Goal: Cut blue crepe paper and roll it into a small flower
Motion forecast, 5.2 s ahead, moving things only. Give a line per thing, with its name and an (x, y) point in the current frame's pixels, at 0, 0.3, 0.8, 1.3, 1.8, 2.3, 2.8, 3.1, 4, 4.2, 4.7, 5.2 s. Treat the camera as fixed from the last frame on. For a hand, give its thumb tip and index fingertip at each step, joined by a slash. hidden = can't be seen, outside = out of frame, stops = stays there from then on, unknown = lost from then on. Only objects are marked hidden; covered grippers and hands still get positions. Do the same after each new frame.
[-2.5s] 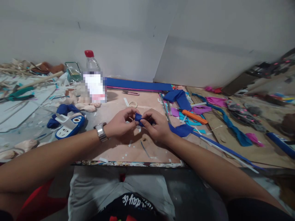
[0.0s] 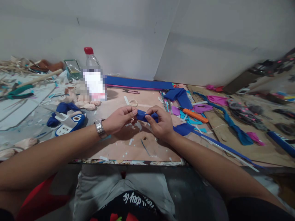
left hand: (140, 110)/(137, 117) (142, 118)/(136, 119) (143, 119)/(138, 122) (141, 116)/(137, 119) (141, 121)/(137, 120) (138, 123)/(137, 121) (136, 118)/(139, 112) (142, 122)/(142, 113) (141, 118)/(140, 119) stops
right hand: (146, 116)/(147, 116) (146, 115)/(148, 115) (147, 115)/(148, 115) (149, 113)/(149, 113) (145, 116)/(147, 116) (147, 115)/(148, 115) (143, 118)/(146, 118) (143, 118)/(145, 118) (142, 119)/(140, 118) (143, 118)/(141, 118) (142, 120)/(140, 119) (141, 120)/(141, 118)

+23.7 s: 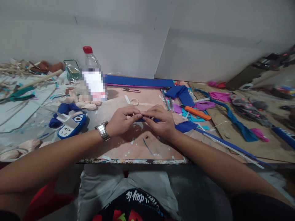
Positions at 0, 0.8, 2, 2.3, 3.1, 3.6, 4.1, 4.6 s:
left hand: (143, 115)/(143, 117) (144, 119)/(143, 116) (140, 112)/(139, 109) (141, 113)/(138, 109) (141, 117)/(140, 112) stops
right hand: (143, 117)/(140, 114) (149, 112)/(148, 112) (150, 113)/(149, 111) (150, 113)/(149, 111) (151, 110)/(151, 110) (147, 114)/(148, 112) stops

